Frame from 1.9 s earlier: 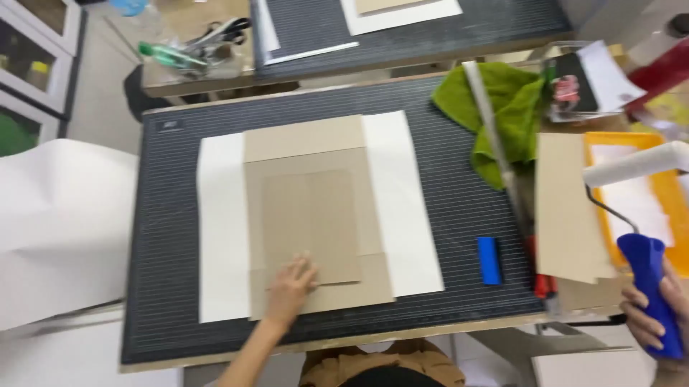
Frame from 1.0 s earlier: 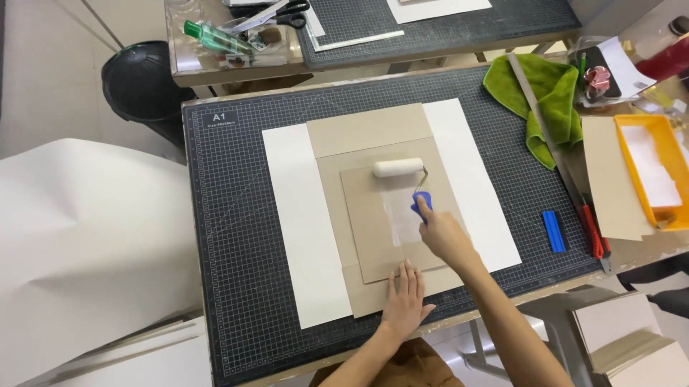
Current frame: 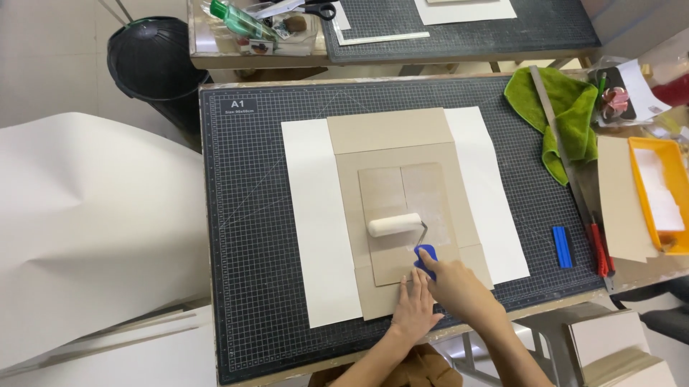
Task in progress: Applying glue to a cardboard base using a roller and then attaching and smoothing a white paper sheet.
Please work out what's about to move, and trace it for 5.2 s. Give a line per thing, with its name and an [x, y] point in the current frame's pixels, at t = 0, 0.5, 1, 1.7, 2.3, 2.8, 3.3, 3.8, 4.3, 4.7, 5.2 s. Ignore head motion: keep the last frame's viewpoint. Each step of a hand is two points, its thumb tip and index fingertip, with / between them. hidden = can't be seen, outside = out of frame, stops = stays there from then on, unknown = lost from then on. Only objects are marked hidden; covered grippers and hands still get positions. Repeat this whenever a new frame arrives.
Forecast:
glue roller with blue handle: [422, 246] [402, 199] [457, 214] [467, 232] [474, 230] [462, 187] [470, 245] [473, 290] [476, 304] [478, 308] [471, 283]
left hand: [443, 315]/[427, 280] [443, 314]/[428, 280] [444, 316]/[431, 272] [444, 319]/[431, 277] [447, 318]/[433, 274] [449, 313]/[434, 273] [420, 260]/[421, 251] [409, 205]/[414, 202] stops
right hand: [423, 273]/[419, 249] [413, 233]/[396, 202] [462, 251]/[455, 218] [472, 267]/[463, 232] [486, 257]/[471, 231] [471, 216]/[457, 189] [476, 286]/[467, 257] [480, 334]/[475, 295] [479, 346]/[477, 310] [482, 354]/[478, 316] [478, 329]/[471, 291]

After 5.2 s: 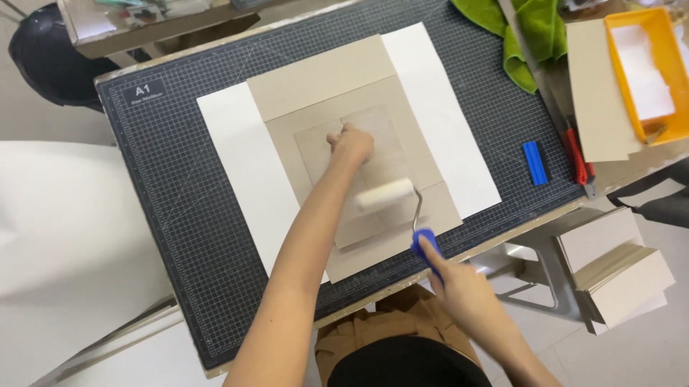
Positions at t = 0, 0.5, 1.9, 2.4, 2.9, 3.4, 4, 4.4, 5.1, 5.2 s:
glue roller with blue handle: [420, 229] [396, 238] [380, 259] [373, 251] [354, 191] [348, 188] [376, 258] [411, 272] [383, 141] [379, 136]
left hand: [356, 156]/[364, 149] [358, 153]/[364, 148] [360, 160]/[362, 153] [358, 155]/[361, 150] [305, 166]/[307, 142] [352, 259]/[356, 237] [323, 189]/[349, 158] [354, 167]/[365, 160] [377, 241]/[381, 220] [378, 242]/[381, 220]
right hand: [430, 274]/[422, 236] [411, 290]/[396, 250] [395, 316]/[376, 271] [385, 305]/[371, 259] [364, 230]/[352, 201] [361, 228]/[348, 198] [400, 320]/[376, 268] [424, 320]/[411, 276] [393, 175]/[383, 150] [391, 173]/[380, 147]

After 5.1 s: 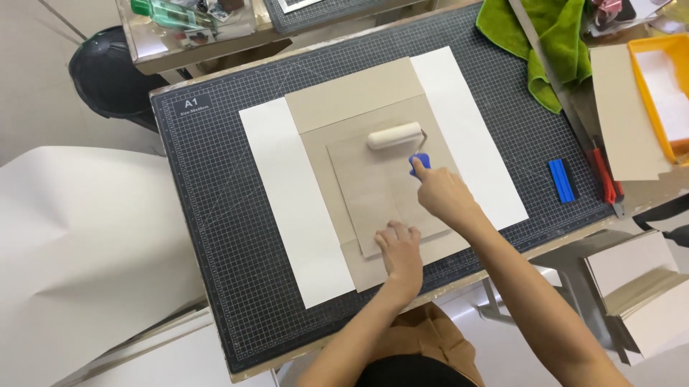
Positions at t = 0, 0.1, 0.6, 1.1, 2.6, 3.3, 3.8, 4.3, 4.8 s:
glue roller with blue handle: [418, 155] [415, 150] [428, 175] [446, 248] [431, 150] [415, 228] [375, 162] [382, 195] [435, 281]
left hand: [407, 253]/[411, 233] [408, 254]/[411, 233] [407, 255]/[411, 232] [380, 196]/[391, 172] [411, 252]/[415, 232] [386, 285]/[389, 249] [376, 281]/[377, 251] [367, 282]/[370, 252] [351, 192]/[364, 176]
right hand: [427, 188]/[417, 164] [426, 185]/[415, 160] [441, 206]/[427, 183] [463, 294]/[447, 254] [438, 183]/[428, 159] [433, 275]/[415, 236] [393, 203]/[374, 171] [395, 237]/[378, 202] [459, 331]/[438, 285]

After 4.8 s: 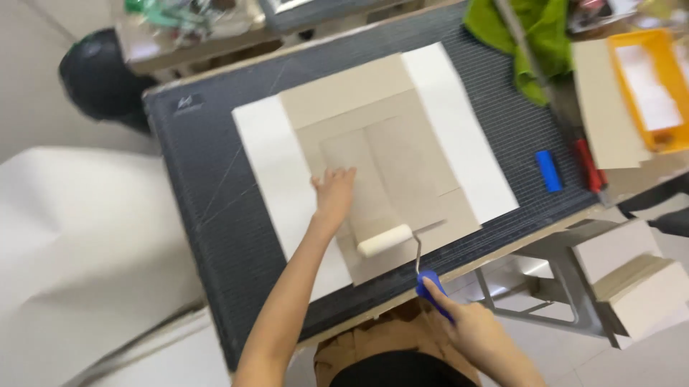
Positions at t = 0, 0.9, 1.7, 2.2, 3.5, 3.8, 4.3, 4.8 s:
glue roller with blue handle: [423, 271] [654, 183] stops
narrow cardboard strip: [404, 174] [404, 174] [447, 153] [469, 173] [452, 132] [451, 133] [453, 135] [457, 134]
left hand: [340, 188]/[351, 172] [369, 233]/[374, 209] [457, 198]/[470, 181] [408, 203]/[442, 144] [417, 116]/[419, 98] [419, 116]/[418, 97] [433, 130]/[423, 102] [434, 131]/[430, 101]
right hand: [446, 317]/[425, 274] [464, 169]/[456, 155] [460, 154]/[463, 160] [513, 204]/[507, 149] [460, 176]/[476, 152] [462, 174]/[475, 151] [460, 176]/[468, 153] [440, 133]/[441, 119]

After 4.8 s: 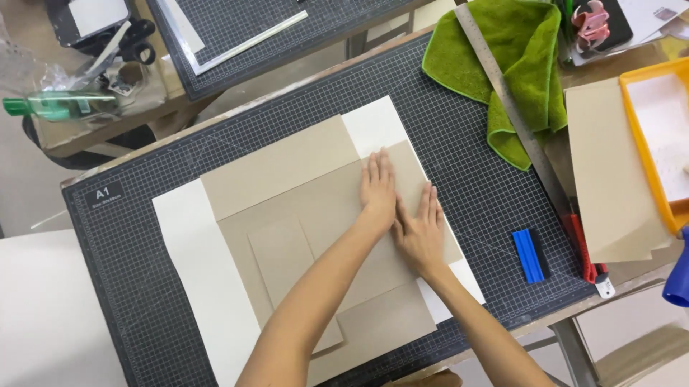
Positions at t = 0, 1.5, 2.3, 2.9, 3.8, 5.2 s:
narrow cardboard strip: [286, 271] [296, 306] [228, 320] [229, 296] stops
left hand: [393, 203]/[389, 166] [203, 371]/[270, 344] [234, 362]/[207, 346] [254, 314]/[196, 315] [256, 335]/[204, 314] [244, 351]/[221, 328]
right hand: [389, 220]/[394, 197] [272, 361]/[311, 281] [263, 265]/[229, 249] [223, 260]/[212, 238] [224, 263]/[215, 241] [224, 266]/[215, 242]

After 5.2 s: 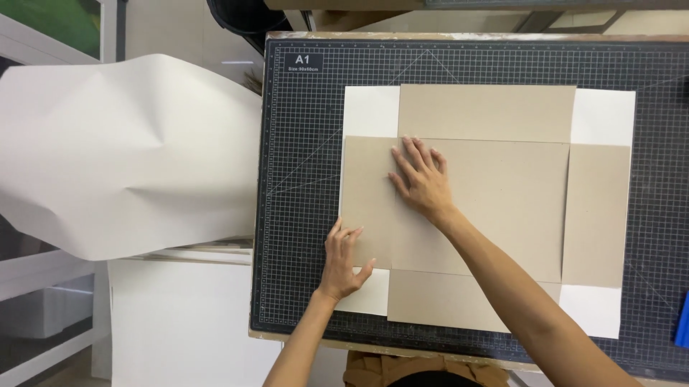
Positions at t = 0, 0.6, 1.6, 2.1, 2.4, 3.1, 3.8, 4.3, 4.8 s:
left hand: [376, 259]/[362, 228] [399, 136]/[379, 116] [401, 139]/[382, 118] [394, 229]/[370, 208] [402, 223]/[393, 194] [402, 132]/[369, 106] [395, 219]/[367, 190] [386, 269]/[353, 239] [448, 312]/[461, 309]
right hand: [390, 175]/[391, 149] [522, 150]/[528, 135] [578, 239]/[609, 233] [576, 241]/[615, 235] [585, 243]/[632, 235] [594, 244]/[638, 236] [589, 248]/[637, 241] [586, 247]/[621, 242] [502, 338]/[475, 331]

